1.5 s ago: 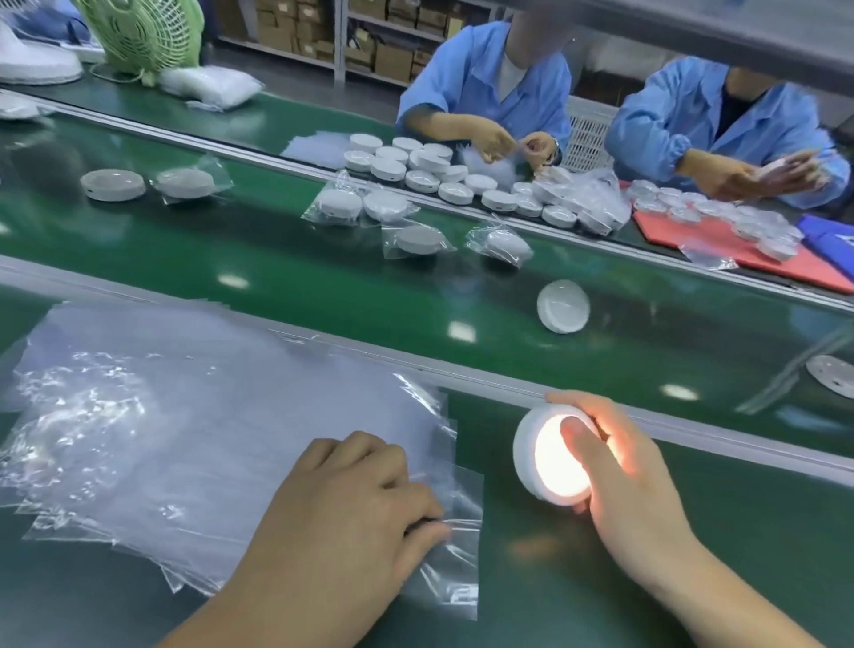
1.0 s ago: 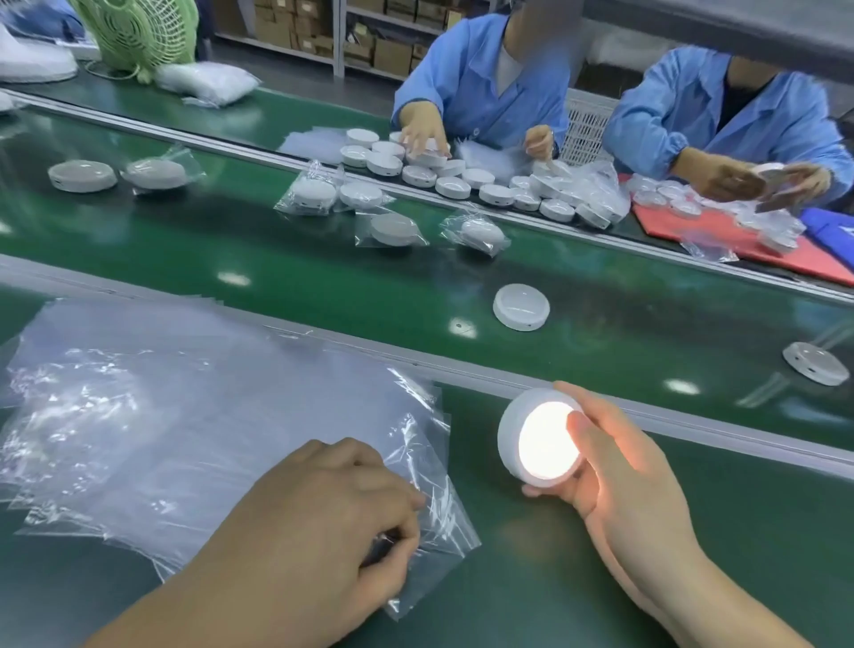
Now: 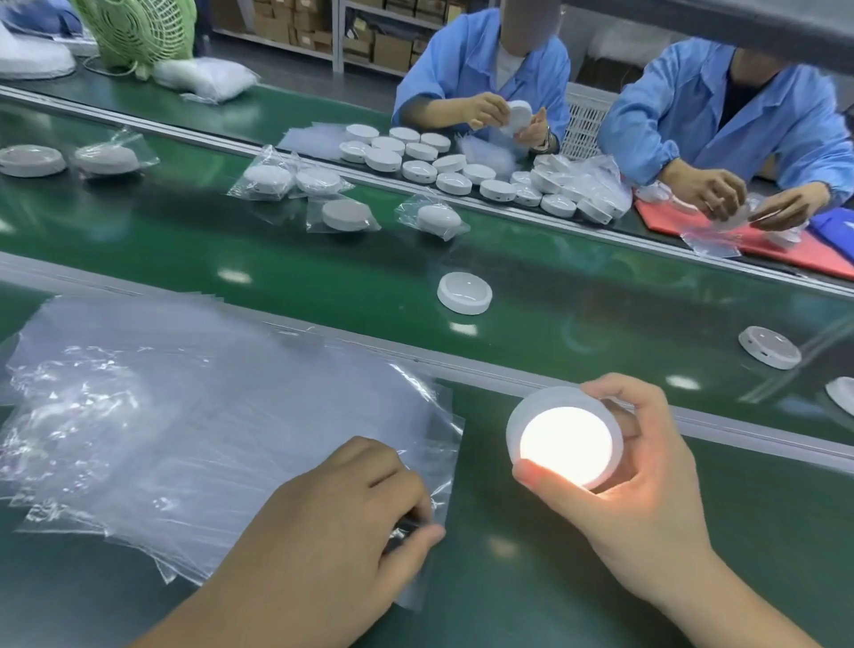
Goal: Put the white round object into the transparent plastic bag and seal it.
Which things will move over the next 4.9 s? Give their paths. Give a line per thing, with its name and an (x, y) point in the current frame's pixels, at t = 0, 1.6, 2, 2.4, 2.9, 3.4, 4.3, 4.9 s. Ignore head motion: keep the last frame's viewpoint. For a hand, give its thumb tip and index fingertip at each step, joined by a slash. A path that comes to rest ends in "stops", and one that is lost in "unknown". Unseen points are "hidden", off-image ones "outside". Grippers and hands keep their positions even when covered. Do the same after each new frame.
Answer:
white round puck light: (564, 440) (475, 454) (544, 402) stops
white round puck light: (464, 293) (464, 293) (464, 293) (317, 240) (479, 442) (501, 480) (361, 513) (439, 233)
transparent plastic bag: (418, 521) (405, 474) (403, 470) (402, 468) (365, 519) (384, 535) (376, 516) (434, 232)
left hand: (444, 538)/(420, 536) (491, 533)/(481, 408) unknown
right hand: (524, 488)/(578, 387) (467, 430)/(451, 390) (423, 292)/(427, 310) (312, 254)/(333, 240) (519, 415)/(484, 398) (559, 435)/(510, 406) (453, 508)/(450, 467) (469, 226)/(475, 256)

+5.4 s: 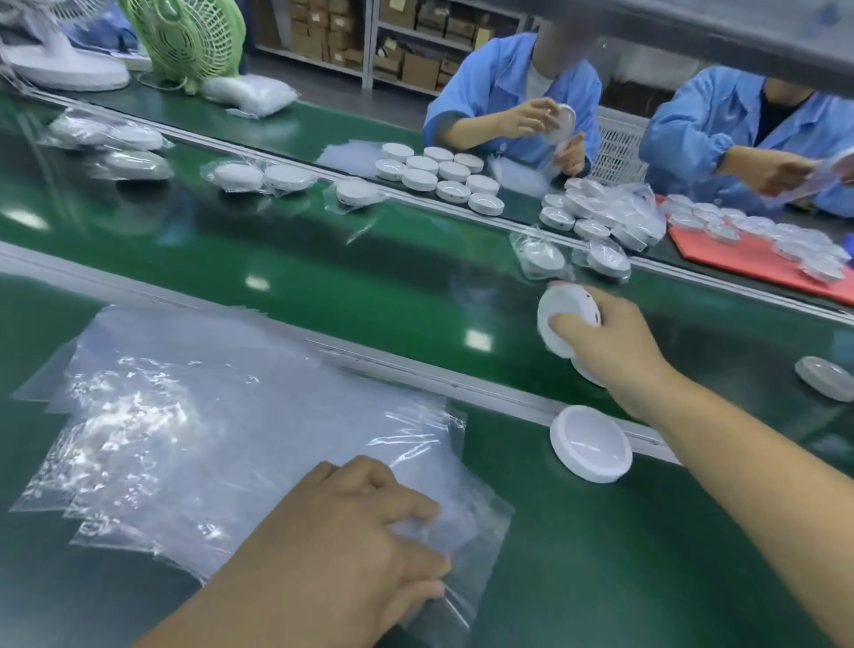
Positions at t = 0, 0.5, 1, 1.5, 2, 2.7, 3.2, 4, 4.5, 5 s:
white round puck light: (567, 318) (572, 530) (576, 555) (605, 538) (588, 551) (513, 526) (441, 363) (482, 238) stops
white round puck light: (587, 373) (587, 373) (587, 373) (587, 373) (587, 373) (587, 373) (587, 373) (371, 284) (499, 324) (744, 503)
white round puck light: outside outside outside outside outside outside outside outside (495, 348) (697, 527)
transparent plastic bag: (460, 554) (490, 589) (498, 626) (523, 587) (478, 561) (546, 545) (436, 377) (482, 237) stops
left hand: (449, 607)/(446, 606) (451, 548)/(453, 550) (453, 562)/(447, 573) (459, 564)/(457, 555) (439, 540)/(440, 543) (497, 518)/(473, 468) (445, 502)/(407, 398) (437, 521)/(433, 546) (449, 512)/(448, 523) (439, 551)/(422, 562)
right hand: (553, 315)/(546, 294) (571, 552)/(559, 499) (566, 566)/(564, 514) (598, 553)/(595, 497) (563, 553)/(569, 507) (474, 577)/(478, 464) (458, 328)/(460, 329) (363, 290)/(371, 284) (479, 362)/(472, 319) (685, 490)/(675, 447)

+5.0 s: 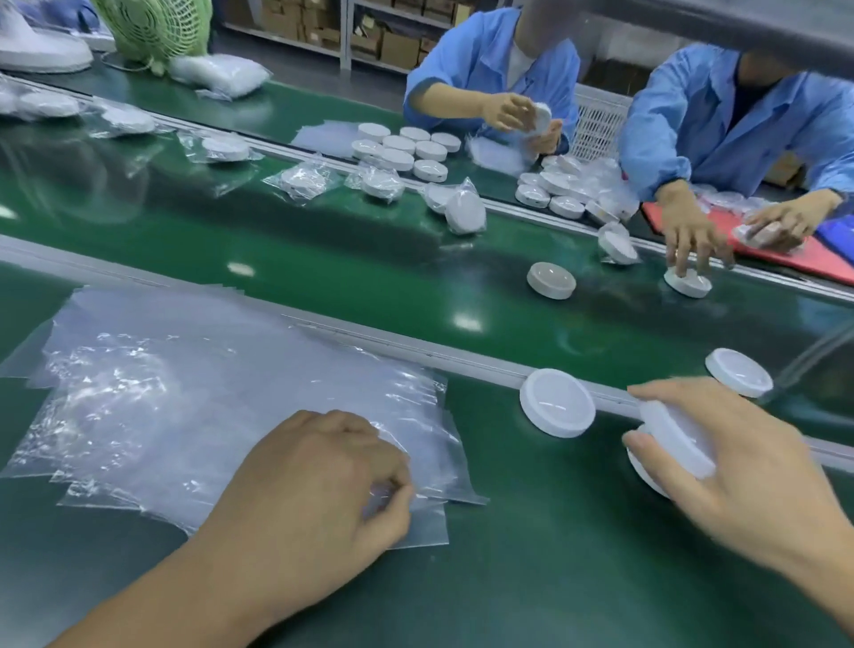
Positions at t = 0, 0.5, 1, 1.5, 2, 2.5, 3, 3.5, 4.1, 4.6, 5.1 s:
white round puck light: (678, 436) (537, 451) (550, 445) (539, 443) (477, 465) (445, 438) (519, 233) (394, 206) stops
white round puck light: (650, 470) (673, 460) stops
white round puck light: (738, 371) (738, 371) (738, 371) (738, 371) (738, 371) (738, 371) (738, 371) (590, 317) (520, 500) (513, 479) (489, 484)
transparent plastic bag: (416, 501) (418, 495) (436, 515) (412, 510) (402, 493) (443, 455) (515, 232) (394, 206) stops
transparent plastic bag: hidden hidden hidden hidden hidden hidden hidden (427, 497) (437, 508) (436, 501) (481, 503)
left hand: (410, 496)/(395, 508) (401, 500)/(417, 499) (417, 505)/(375, 520) (428, 483)/(421, 498) (468, 531)/(468, 451) (461, 435)/(445, 403) (437, 532)/(434, 533) (427, 499)/(420, 527) (431, 492)/(436, 493) (459, 486)/(465, 471) (442, 447)/(453, 411)
right hand: (635, 433)/(629, 398) (554, 407)/(507, 393) (566, 396)/(513, 389) (523, 430)/(526, 390) (473, 496)/(478, 454) (468, 459)/(463, 404) (532, 260)/(523, 267) (591, 281)/(593, 304) (532, 512)/(496, 502) (529, 488)/(512, 483) (469, 495)/(471, 479)

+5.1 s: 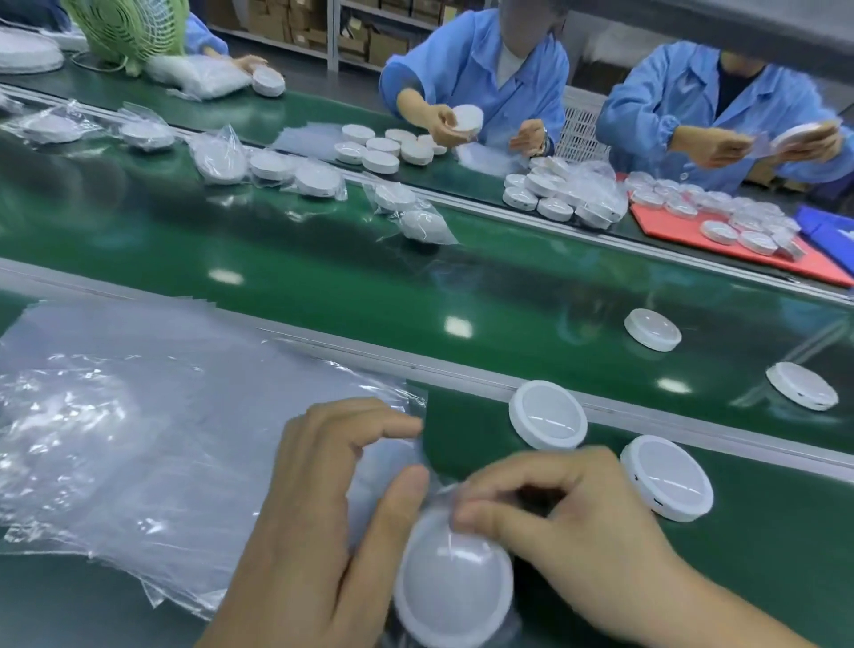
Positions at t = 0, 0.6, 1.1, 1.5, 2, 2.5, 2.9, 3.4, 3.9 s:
white round puck light: (452, 577) (482, 243) stops
white round puck light: (653, 329) (595, 303) (591, 448) (527, 506) (494, 493) (450, 602) (451, 602) (527, 250) (496, 249)
white round puck light: (802, 385) (802, 385) (802, 385) (802, 385) (802, 385) (802, 385) (802, 385) (802, 385) (615, 328)
transparent plastic bag: (452, 572) (482, 243) stops
transparent plastic bag: hidden (423, 504) (402, 558) (417, 580) (406, 593) (408, 616) (454, 590) (523, 247) (496, 249)
transparent plastic bag: hidden hidden hidden hidden hidden hidden hidden (415, 489) (417, 520)
left hand: (418, 482)/(431, 441) (412, 556)/(411, 560) (402, 537)/(381, 555) (422, 624)/(429, 586) (436, 566)/(426, 560) outside/(497, 535) (442, 489)/(465, 466) (414, 565)/(412, 562) (409, 547)/(406, 564)
right hand: (449, 534)/(452, 514) (573, 304)/(591, 306) (594, 395)/(555, 404) (555, 453)/(508, 453) (547, 487)/(538, 450) (486, 585)/(493, 558) (483, 552)/(476, 510) (528, 266)/(518, 267) (587, 350)/(606, 320)

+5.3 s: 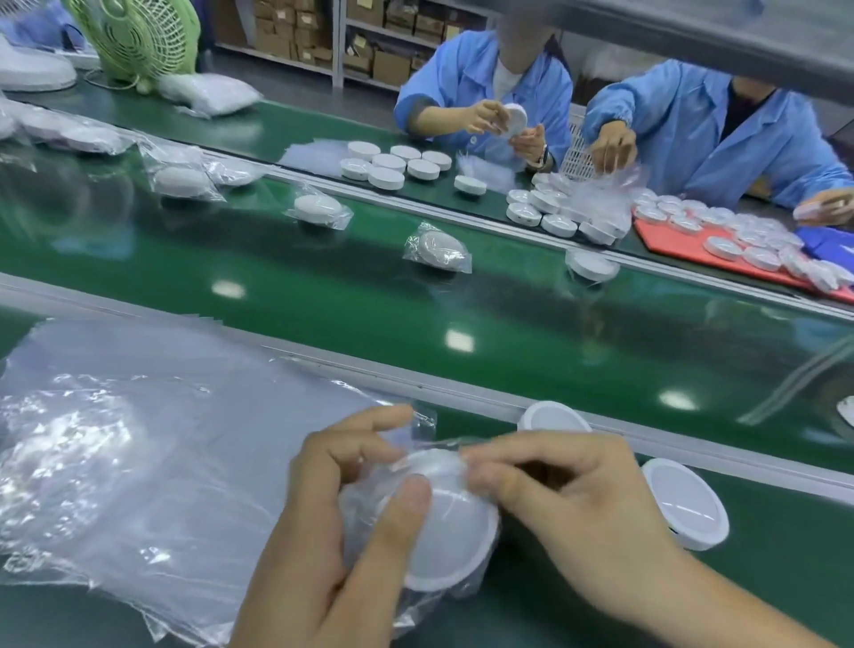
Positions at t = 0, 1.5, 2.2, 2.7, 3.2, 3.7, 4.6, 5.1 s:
white round puck light: (554, 418) (559, 531) outside (504, 263) (470, 265) stops
white round puck light: (686, 502) (686, 502) (686, 502) (686, 502) (666, 498) (561, 542) (508, 328) (512, 260)
white round puck light: (434, 521) (445, 249) stops
transparent plastic bag: (424, 528) (445, 249) stops
transparent plastic bag: hidden outside hidden (500, 263) (470, 265) stops
transparent plastic bag: hidden hidden hidden (407, 504) (383, 525) (424, 596) (508, 331) (512, 260)
left hand: (442, 506)/(413, 460) (435, 553)/(443, 533) (444, 524)/(432, 474) (426, 569)/(428, 563) (405, 556)/(401, 562) (418, 538)/(430, 535) (407, 519)/(414, 458) (432, 613)/(457, 581)
right hand: (456, 479)/(459, 459) (541, 519)/(533, 476) (469, 604)/(459, 526) (491, 287)/(497, 294) (624, 505)/(612, 457) (529, 550)/(500, 480) (516, 321)/(521, 301) (527, 316)/(536, 310)

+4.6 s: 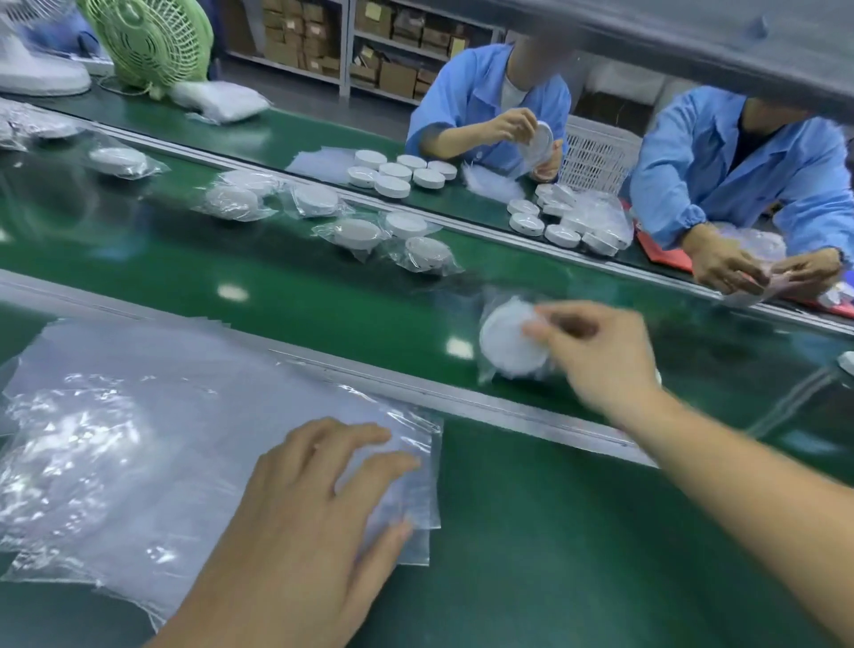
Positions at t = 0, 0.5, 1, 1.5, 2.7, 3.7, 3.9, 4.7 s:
white round puck light: (514, 337) (519, 270) stops
white round puck light: hidden hidden (589, 462) (465, 566) (551, 559) (436, 593) (487, 451) (437, 258)
transparent plastic bag: (514, 339) (519, 270) stops
transparent plastic bag: hidden (429, 515) (428, 541) (446, 570) (448, 606) (438, 589) (490, 458) (440, 260)
left hand: (411, 525)/(418, 464) (435, 619)/(459, 588) (429, 571)/(433, 573) (510, 632)/(480, 487) (463, 621)/(459, 625) (465, 544)/(463, 494) (450, 542)/(441, 447) (444, 563)/(452, 547)
right hand: (520, 330)/(525, 310) (530, 325)/(539, 319) (616, 439)/(577, 399) (497, 586)/(493, 492) (583, 570)/(570, 506) (499, 645)/(483, 574) (508, 400)/(513, 394) (547, 489)/(517, 492)

